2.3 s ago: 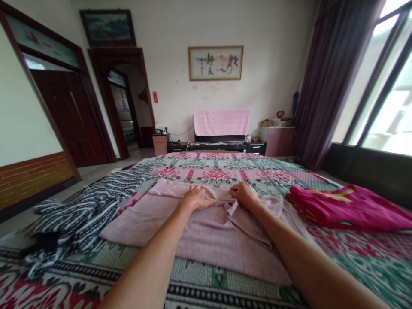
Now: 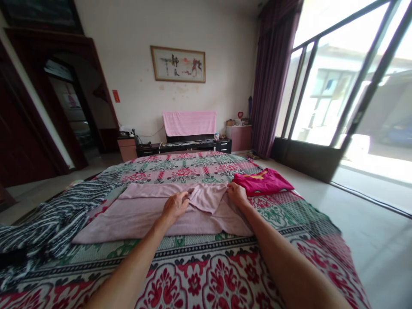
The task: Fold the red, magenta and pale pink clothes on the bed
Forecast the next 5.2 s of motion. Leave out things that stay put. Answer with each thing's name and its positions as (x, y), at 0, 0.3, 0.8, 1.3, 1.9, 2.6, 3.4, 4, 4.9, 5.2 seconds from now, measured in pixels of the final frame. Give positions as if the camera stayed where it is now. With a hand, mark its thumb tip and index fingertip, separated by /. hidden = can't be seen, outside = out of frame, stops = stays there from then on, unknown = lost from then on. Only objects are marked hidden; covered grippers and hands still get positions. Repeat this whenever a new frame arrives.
left hand: (187, 200)/(189, 194) (196, 192)/(195, 187) (191, 191)/(196, 185) (190, 192)/(195, 190) (186, 187)/(188, 189) (181, 192)/(185, 191) (185, 193)/(192, 189) (190, 194)/(194, 190) (192, 191)/(195, 192) (191, 194)/(194, 194)
right hand: (230, 188)/(227, 186) (231, 187)/(228, 185) (226, 183)/(226, 180) (227, 183)/(227, 179) (226, 181)/(227, 176) (196, 198)/(195, 201) (201, 186)/(205, 191) (196, 190)/(204, 196) (197, 199)/(194, 203) (214, 183)/(210, 184)

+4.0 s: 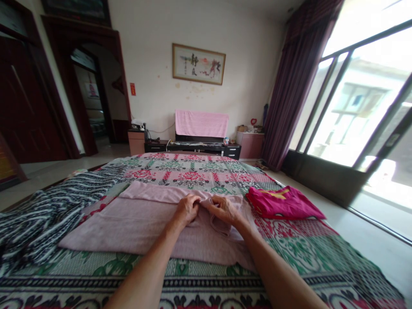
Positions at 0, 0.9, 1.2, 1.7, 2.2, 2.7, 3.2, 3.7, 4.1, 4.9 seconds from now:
left hand: (197, 204)/(202, 200) (200, 202)/(203, 203) (199, 205)/(202, 205) (225, 225)/(223, 223) (218, 219)/(218, 221) (218, 219)/(219, 222) (216, 212)/(219, 214) (216, 218)/(210, 207) (216, 219)/(209, 206) (222, 223)/(222, 215)
right hand: (207, 203)/(215, 211) (207, 213)/(202, 217) (226, 196)/(221, 196) (239, 192)/(238, 191) (229, 196)/(225, 196) (225, 190)/(224, 193) (225, 189)/(223, 190) (217, 197)/(215, 196) (230, 194)/(229, 192) (233, 195)/(231, 195)

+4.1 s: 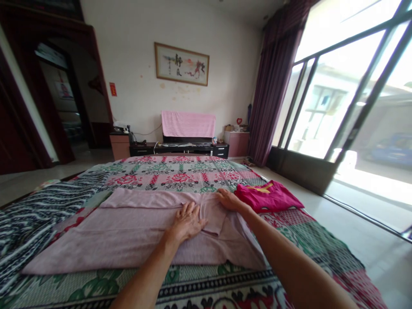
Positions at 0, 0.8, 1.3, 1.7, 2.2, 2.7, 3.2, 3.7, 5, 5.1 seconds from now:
left hand: (206, 219)/(199, 207) (212, 223)/(212, 214) (210, 223)/(210, 226) (184, 200)/(188, 198) (186, 206)/(190, 207) (185, 207)/(188, 208) (174, 220)/(181, 217) (171, 225)/(174, 223) (202, 226)/(207, 221) (213, 230)/(216, 224)
right hand: (219, 192)/(218, 191) (223, 193)/(221, 193) (221, 192)/(221, 193) (211, 196)/(206, 196) (196, 209)/(194, 207) (198, 210)/(194, 206) (199, 209)/(194, 206) (193, 220)/(192, 216) (233, 196)/(228, 189) (235, 196)/(231, 191)

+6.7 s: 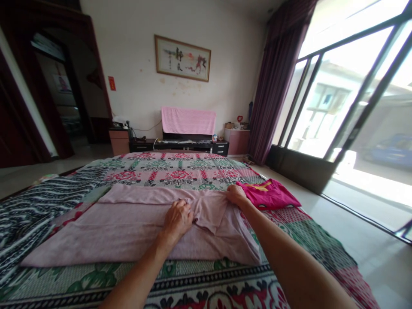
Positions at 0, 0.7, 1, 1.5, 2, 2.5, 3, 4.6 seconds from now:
pale pink shirt: (156, 225) (158, 223) (161, 225) (161, 223) (162, 226) (164, 226) (169, 224) (161, 220)
left hand: (190, 210)/(190, 213) (172, 204)/(176, 200) (174, 204)/(181, 193) (175, 200)/(178, 199) (174, 197)/(178, 198) (167, 200)/(170, 201) (89, 213)/(93, 213) (98, 226)/(105, 219)
right hand: (229, 194)/(227, 193) (205, 201)/(199, 200) (199, 209)/(192, 206) (191, 215)/(186, 210) (194, 212)/(190, 216) (189, 213)/(183, 210) (189, 213)/(185, 210) unknown

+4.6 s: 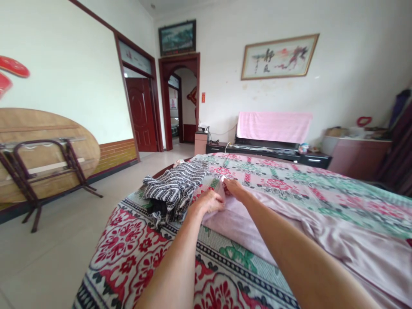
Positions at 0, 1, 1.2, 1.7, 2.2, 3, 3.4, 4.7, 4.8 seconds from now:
pale pink shirt: (286, 232) (326, 252) (325, 253) (328, 254) (323, 252) (327, 251) (347, 260) (340, 260) (348, 263)
left hand: (223, 208)/(224, 205) (261, 229)/(266, 225) (268, 234)/(271, 234) (283, 240)/(284, 244) (275, 223)/(271, 226) (245, 233)/(238, 231) (306, 229)/(299, 228) (299, 246)/(292, 247) (299, 243)/(292, 242)

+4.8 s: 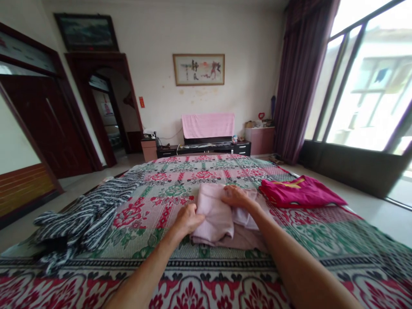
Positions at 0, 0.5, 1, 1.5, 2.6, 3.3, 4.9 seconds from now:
pale pink shirt: (225, 216) (215, 212) (214, 210) (215, 213) (216, 212) (217, 212) (219, 217)
left hand: (200, 217)/(198, 217) (186, 205)/(185, 205) (178, 201)/(180, 204) (177, 205)/(179, 208) (180, 211)/(181, 210) (180, 211)/(181, 209) (182, 219)/(176, 223)

